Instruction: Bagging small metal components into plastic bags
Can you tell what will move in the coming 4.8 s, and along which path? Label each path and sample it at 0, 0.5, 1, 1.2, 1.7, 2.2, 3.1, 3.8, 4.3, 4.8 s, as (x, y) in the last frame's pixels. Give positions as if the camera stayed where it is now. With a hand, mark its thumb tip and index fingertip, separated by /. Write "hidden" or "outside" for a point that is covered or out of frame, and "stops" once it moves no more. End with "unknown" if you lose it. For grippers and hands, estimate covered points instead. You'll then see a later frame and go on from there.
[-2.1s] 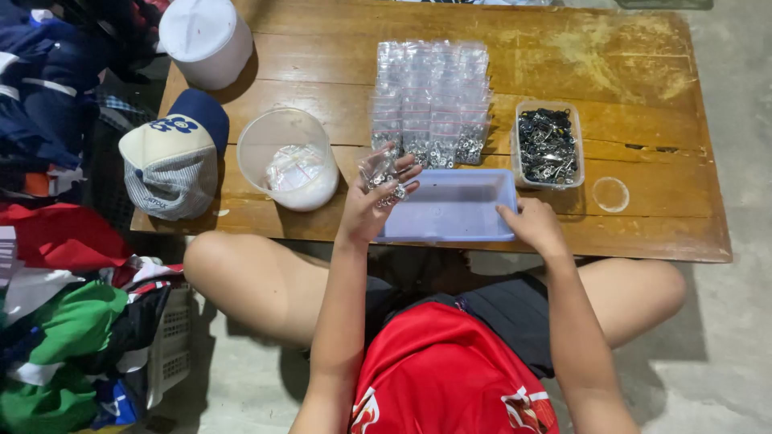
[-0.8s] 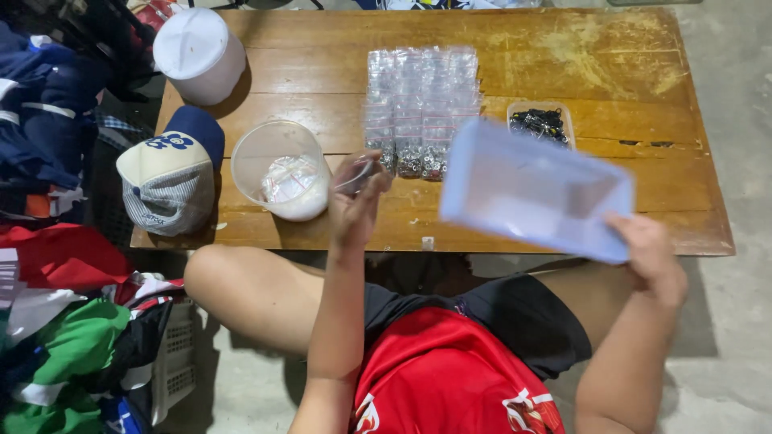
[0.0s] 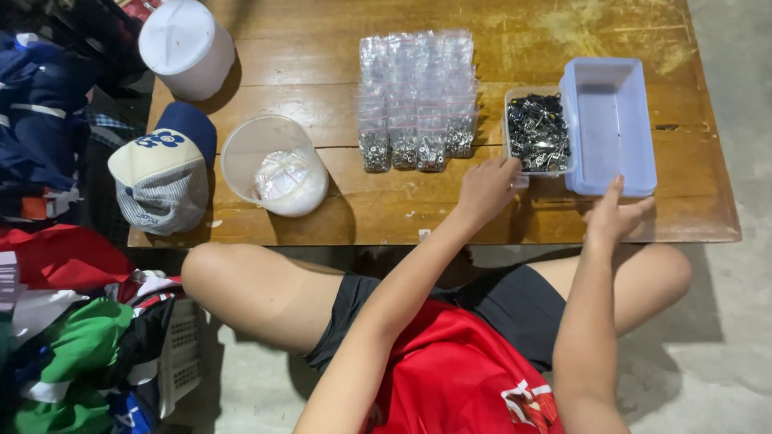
clear rectangular tub of metal parts: (537, 133) (496, 179) (443, 206) (441, 208) (438, 210) (427, 205) stops
small zip bag with metal parts: (516, 181) (455, 217) (362, 194) (362, 195) (382, 198) (377, 177) (370, 180) (401, 196) (404, 204) (407, 207)
left hand: (515, 182)/(514, 175) (475, 230)/(466, 210) (378, 203)/(382, 195) (385, 200)/(384, 180) (398, 196)/(393, 189) (395, 175)/(391, 166) (352, 168)/(383, 148) (405, 195)/(418, 183) (426, 255)/(428, 180) (429, 228)/(423, 190)
right hand: (623, 176)/(652, 191) (585, 180)/(586, 174) (493, 192)/(492, 204) (490, 195)/(489, 205) (472, 128)/(471, 123) (446, 145)/(441, 137) (418, 187)/(413, 185) (412, 184)/(408, 179) (429, 183)/(426, 177) (414, 210)/(408, 206)

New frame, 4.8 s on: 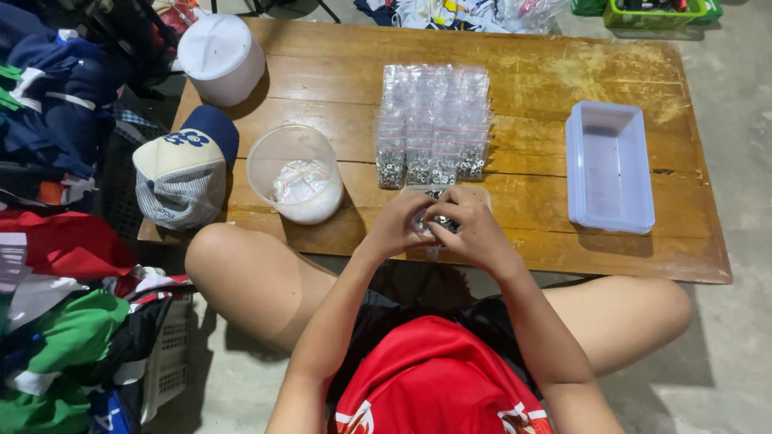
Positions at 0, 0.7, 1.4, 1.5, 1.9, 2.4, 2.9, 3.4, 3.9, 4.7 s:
small zip bag with metal parts: (422, 221) (409, 201) (384, 194) (384, 194) (388, 195) (391, 193) (389, 191) (396, 191) (381, 188) (388, 191)
left hand: (442, 242)/(438, 206) (418, 195)/(427, 176) (363, 171)/(398, 161) (364, 171)/(397, 162) (370, 172)/(402, 167) (377, 173)/(402, 167) (373, 172)/(401, 166) (393, 186)/(407, 169) (360, 176)/(382, 156) (371, 176)/(396, 162)
right hand: (431, 224)/(426, 219) (445, 182)/(440, 171) (457, 204)/(450, 199) (447, 205)/(434, 202) (445, 219)/(429, 218) (423, 201)/(426, 198) (418, 195)/(422, 194) (471, 196)/(477, 200) (456, 197)/(450, 191) (419, 222)/(419, 222)

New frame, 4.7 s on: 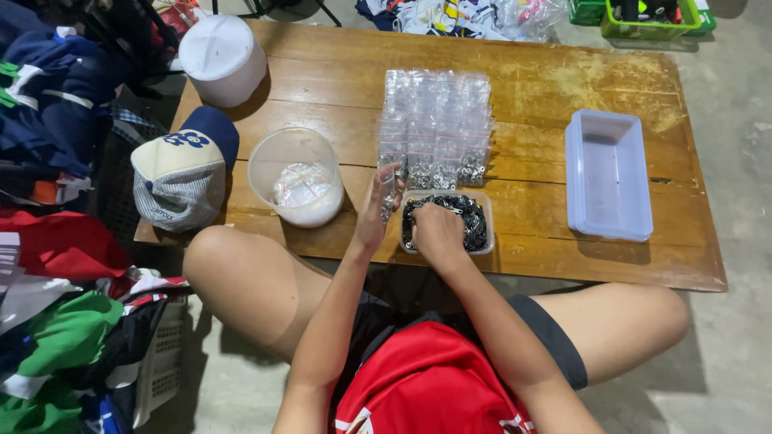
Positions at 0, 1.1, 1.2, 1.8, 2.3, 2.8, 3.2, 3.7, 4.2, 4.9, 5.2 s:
small zip bag with metal parts: (390, 195) (432, 212) (436, 211) (415, 203) (390, 196) (396, 197) stops
left hand: (373, 180)/(398, 166) (450, 218)/(440, 183) (449, 219)/(440, 187) (422, 202)/(425, 177) (365, 179)/(396, 159) (377, 183)/(405, 168) stops
right hand: (418, 226)/(419, 226) (478, 172)/(462, 176) (484, 172)/(459, 174) (500, 168)/(477, 156) (454, 210)/(445, 208) (468, 197)/(469, 192) (461, 207)/(453, 204) (453, 213)/(452, 216) (452, 209)/(453, 214) (479, 194)/(472, 194) (478, 191)/(472, 191)

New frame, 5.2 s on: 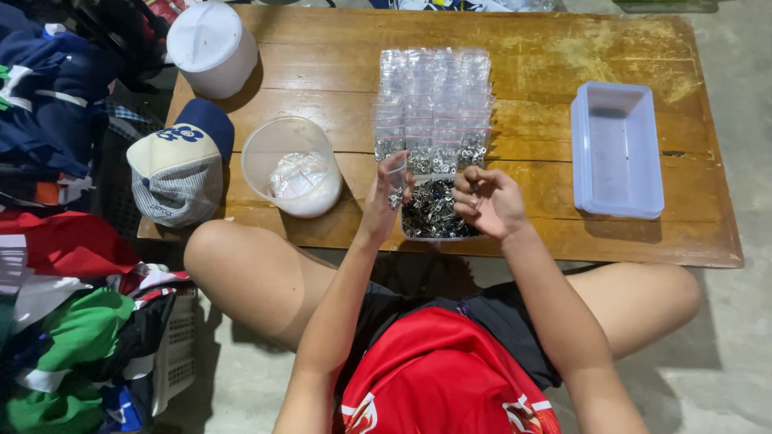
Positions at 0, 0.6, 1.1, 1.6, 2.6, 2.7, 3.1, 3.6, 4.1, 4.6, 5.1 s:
small zip bag with metal parts: (397, 186) (429, 193) (427, 195) (393, 184) (396, 181) (390, 179) (390, 184) (401, 187) stops
left hand: (377, 172)/(405, 155) (448, 202)/(434, 166) (448, 201)/(437, 168) (361, 164)/(397, 145) (419, 188)/(408, 148) (415, 186)/(405, 146) (411, 184)/(400, 151) (420, 187)/(414, 151) stops
right hand: (478, 173)/(472, 174) (485, 154)/(459, 154) (486, 155)/(454, 139) (459, 230)/(450, 225) (445, 214)/(444, 209) (462, 200)/(459, 195) (442, 219)/(436, 214) (443, 239)/(441, 237) (437, 230)/(439, 231) (436, 232)/(444, 227) (462, 202)/(458, 193)

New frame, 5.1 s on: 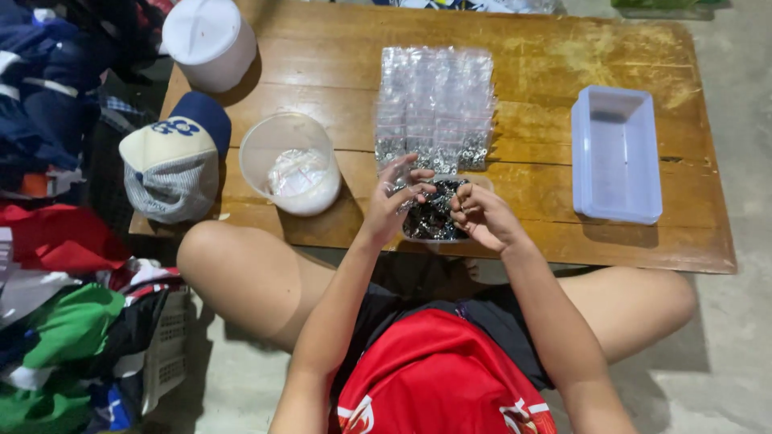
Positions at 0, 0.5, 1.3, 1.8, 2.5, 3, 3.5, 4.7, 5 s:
small zip bag with metal parts: (397, 187) (398, 187) (389, 184) (387, 185) (388, 184) (385, 184) (386, 184) (434, 194) (440, 195)
left hand: (416, 189)/(413, 156) (418, 188)/(415, 154) (405, 182)/(401, 149) (400, 181)/(397, 148) (402, 181)/(400, 150) (399, 179)/(397, 147) (399, 180)/(397, 149) (453, 206)/(444, 172) (452, 210)/(446, 175)
right hand: (462, 204)/(459, 195) (438, 234)/(438, 229) (439, 205)/(433, 201) (422, 234)/(423, 232) (462, 198)/(450, 198) (416, 229)/(419, 227) (415, 235)/(417, 235) (507, 156)/(485, 152) (500, 161)/(464, 156)

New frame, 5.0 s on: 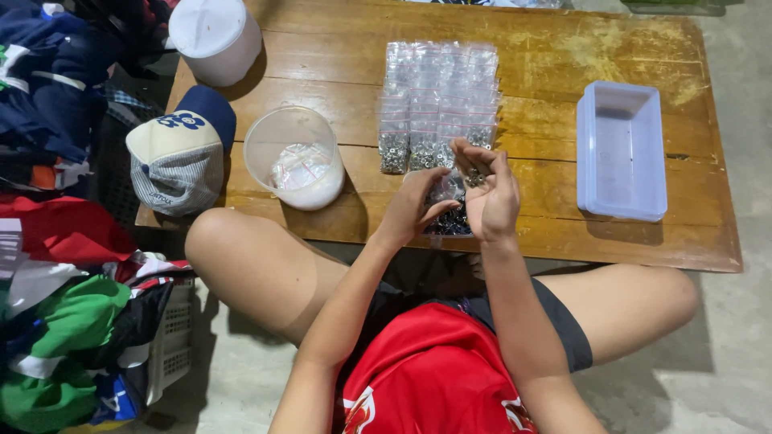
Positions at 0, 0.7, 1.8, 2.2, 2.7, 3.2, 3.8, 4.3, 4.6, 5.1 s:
small zip bag with metal parts: (444, 189) (434, 193) (395, 173) (394, 175) (397, 174) (388, 175) (381, 174) (392, 175) (395, 177) (398, 180)
left hand: (456, 204)/(449, 169) (450, 204)/(448, 173) (414, 191)/(399, 141) (412, 187)/(401, 146) (413, 186)/(403, 148) (398, 176)/(391, 142) (385, 172)/(384, 141) (394, 174)/(394, 145) (382, 165)/(397, 143) (388, 171)/(401, 146)
right hand: (504, 154)/(468, 149) (520, 164)/(489, 128) (447, 193)/(448, 190) (450, 217)/(446, 210) (450, 211)/(450, 203) (466, 195)/(469, 194) (448, 203)/(442, 198) (448, 217)/(450, 204) (452, 208)/(453, 205) (479, 194)/(486, 201)

